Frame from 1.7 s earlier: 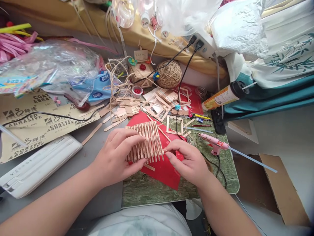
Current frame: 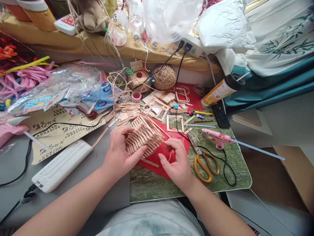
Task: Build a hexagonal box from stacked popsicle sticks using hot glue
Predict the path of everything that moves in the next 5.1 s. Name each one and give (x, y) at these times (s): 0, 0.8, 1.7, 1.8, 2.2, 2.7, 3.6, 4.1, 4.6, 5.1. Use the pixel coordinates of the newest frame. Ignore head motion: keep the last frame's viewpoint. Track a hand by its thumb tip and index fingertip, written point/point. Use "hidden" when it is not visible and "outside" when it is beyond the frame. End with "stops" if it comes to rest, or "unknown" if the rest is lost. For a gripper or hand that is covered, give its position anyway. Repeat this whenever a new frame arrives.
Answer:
stacked popsicle stick box: (144, 136) (152, 148) (152, 147) (151, 147) (149, 148) (147, 148) (147, 147) (151, 149) stops
orange-handled scissors: (202, 159) (202, 159) (202, 159) (202, 159) (202, 159) (202, 159) (199, 156) (206, 159) (196, 180) hidden
left hand: (142, 146)/(134, 131) (159, 151)/(156, 141) (163, 130)/(164, 127) (162, 131)/(161, 130) (156, 137)/(157, 138) (157, 137)/(158, 134) (157, 136)/(161, 138) (160, 134)/(160, 134) (161, 139)/(160, 140) (161, 138)/(161, 140)
right hand: (162, 155)/(164, 144) (170, 150)/(170, 144) (167, 134)/(162, 133) (164, 136)/(160, 135) (163, 140)/(160, 140) (164, 136)/(158, 137) (201, 152)/(200, 150) (208, 170)/(211, 161) (196, 191)/(195, 178) unknown

